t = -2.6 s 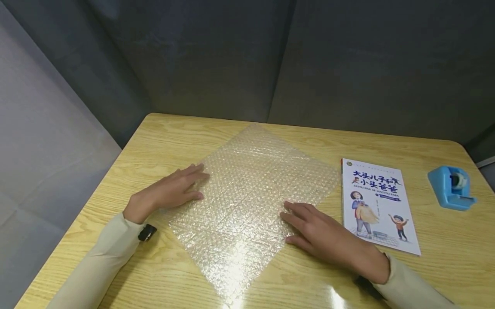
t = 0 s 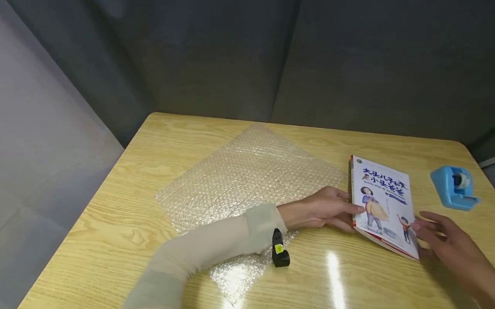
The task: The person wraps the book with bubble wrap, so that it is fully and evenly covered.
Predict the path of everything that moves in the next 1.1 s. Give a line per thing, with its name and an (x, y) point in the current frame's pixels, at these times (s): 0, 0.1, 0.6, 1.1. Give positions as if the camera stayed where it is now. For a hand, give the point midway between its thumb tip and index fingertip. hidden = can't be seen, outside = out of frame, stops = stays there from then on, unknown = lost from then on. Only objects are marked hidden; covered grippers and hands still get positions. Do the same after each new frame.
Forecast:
left hand: (367, 207) (370, 207) (371, 201) (352, 200)
right hand: (421, 213) (420, 214) (420, 210) (403, 202)

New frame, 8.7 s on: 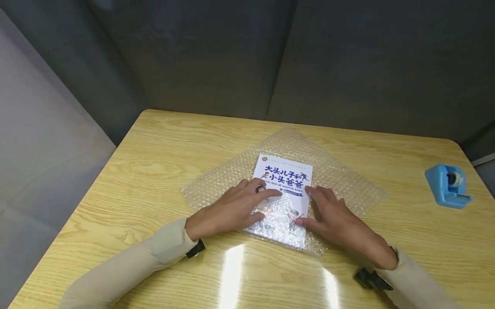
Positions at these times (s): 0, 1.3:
left hand: (278, 203) (276, 191)

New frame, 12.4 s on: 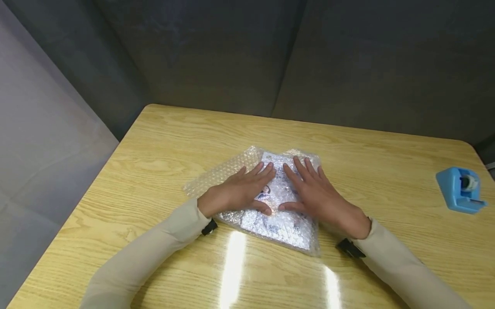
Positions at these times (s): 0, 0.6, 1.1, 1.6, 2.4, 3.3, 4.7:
clear bubble wrap sheet: (272, 201) (273, 200) (271, 201) (269, 202) (275, 201) (282, 201) (282, 201)
left hand: (280, 189) (279, 191) (221, 177) (208, 181) (247, 165) (290, 193) (285, 205)

